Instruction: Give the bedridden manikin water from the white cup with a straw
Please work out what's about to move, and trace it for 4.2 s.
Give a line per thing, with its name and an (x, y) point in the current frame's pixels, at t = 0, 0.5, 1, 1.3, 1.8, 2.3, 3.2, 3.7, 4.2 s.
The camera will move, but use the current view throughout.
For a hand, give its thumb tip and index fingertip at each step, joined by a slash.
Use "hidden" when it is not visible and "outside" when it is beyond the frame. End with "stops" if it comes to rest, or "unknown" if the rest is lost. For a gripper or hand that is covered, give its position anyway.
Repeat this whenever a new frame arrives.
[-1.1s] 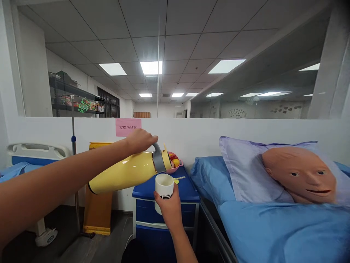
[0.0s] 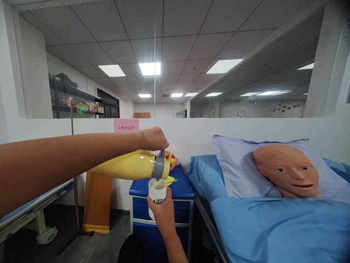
yellow thermos jug with grey handle: (129, 165) (132, 164) (135, 160) (135, 160) (136, 159) (137, 160) (138, 162) (137, 161) hidden
white cup with a straw: (157, 198) (157, 199) (158, 198) (158, 198) (158, 198) (158, 199) (159, 202) (158, 202) (155, 207)
left hand: (162, 147)/(160, 148) (170, 147)/(170, 147) (171, 145)/(173, 146) (171, 140)/(172, 144) (168, 141)/(168, 145) (168, 142)/(168, 145) (170, 146)/(170, 149) (169, 147)/(168, 150) unknown

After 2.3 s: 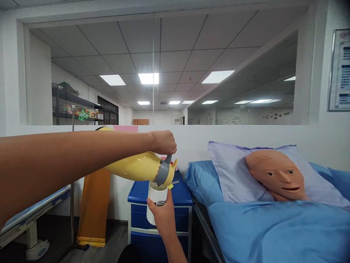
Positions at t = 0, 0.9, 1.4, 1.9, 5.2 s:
yellow thermos jug with grey handle: (137, 165) (138, 166) (137, 166) hidden (144, 171)
white cup with a straw: (157, 202) (157, 204) (157, 204) (154, 210) (181, 209)
yellow cloth: (171, 186) (171, 186) (171, 186) (171, 186) (166, 216)
right hand: (150, 197)/(158, 187) (151, 198)/(159, 188) (150, 198)/(158, 188) (148, 201)/(155, 193) (177, 206)/(181, 201)

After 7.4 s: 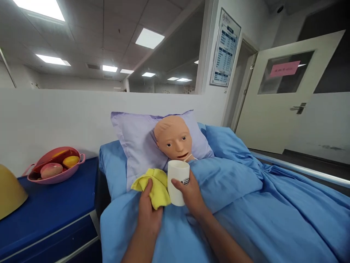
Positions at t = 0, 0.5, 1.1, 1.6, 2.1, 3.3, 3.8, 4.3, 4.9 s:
white cup with a straw: (178, 183) (178, 185) (183, 187) (185, 189) (186, 189) (185, 190) (185, 190) (186, 189) (191, 191)
yellow cloth: (154, 187) (155, 192) (158, 196) (158, 197) stops
left hand: (153, 180)/(155, 177) (156, 186)/(158, 179) (156, 188)/(159, 182) stops
right hand: (173, 178)/(176, 168) (173, 180)/(175, 170) (178, 182)/(179, 174) (182, 183)/(180, 175) (183, 182)/(182, 174) (181, 184)/(181, 175) (181, 183)/(181, 176) (183, 182)/(181, 176) (182, 188)/(189, 175)

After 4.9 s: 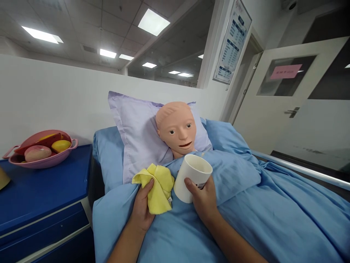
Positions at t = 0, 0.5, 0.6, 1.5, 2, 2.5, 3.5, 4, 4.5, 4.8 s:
white cup with a straw: (192, 179) (192, 177) (193, 178) (200, 176) (200, 177) (198, 177) (197, 176) (199, 177) (198, 178) (195, 180)
yellow cloth: (156, 188) (155, 187) (156, 187) (191, 139) (187, 144) (182, 145) (180, 147) (190, 141) (184, 140) (181, 138)
left hand: (154, 178)/(157, 173) (155, 179)/(158, 173) (155, 179)/(158, 174) (198, 153)/(208, 147) (195, 161)/(198, 149) (187, 158)/(192, 150) (187, 163)/(194, 156) (199, 147)/(204, 143) (196, 155)/(199, 151) (193, 156)/(197, 154)
right hand: (183, 175)/(190, 164) (184, 174)/(193, 164) (184, 173)/(193, 164) (200, 167)/(203, 159) (200, 168)/(203, 160) (195, 169)/(199, 161) (196, 169)/(200, 160) (197, 168)/(200, 160) (194, 171)/(200, 161) (187, 176)/(197, 163)

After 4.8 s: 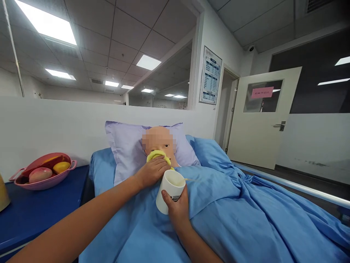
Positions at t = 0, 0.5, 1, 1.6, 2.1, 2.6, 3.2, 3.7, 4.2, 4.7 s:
white cup with a straw: (170, 192) (169, 192) (167, 194) (166, 193) (162, 196) (162, 196) (163, 195) (164, 194) (165, 193) (166, 192)
yellow cloth: (159, 156) (167, 160) (163, 165) (134, 178) (140, 191) stops
left hand: (168, 171)/(172, 169) (176, 166)/(178, 164) (164, 179)/(170, 175) (133, 170)/(134, 168) (141, 184)/(140, 180) stops
right hand: (162, 189)/(173, 178) (160, 191)/(170, 181) (158, 194)/(168, 179) (160, 189)/(165, 178) (159, 189)/(159, 180) (157, 189)/(160, 181) (161, 184)/(161, 180) (161, 184)/(162, 180) (163, 182)/(163, 178) (165, 180)/(164, 180)

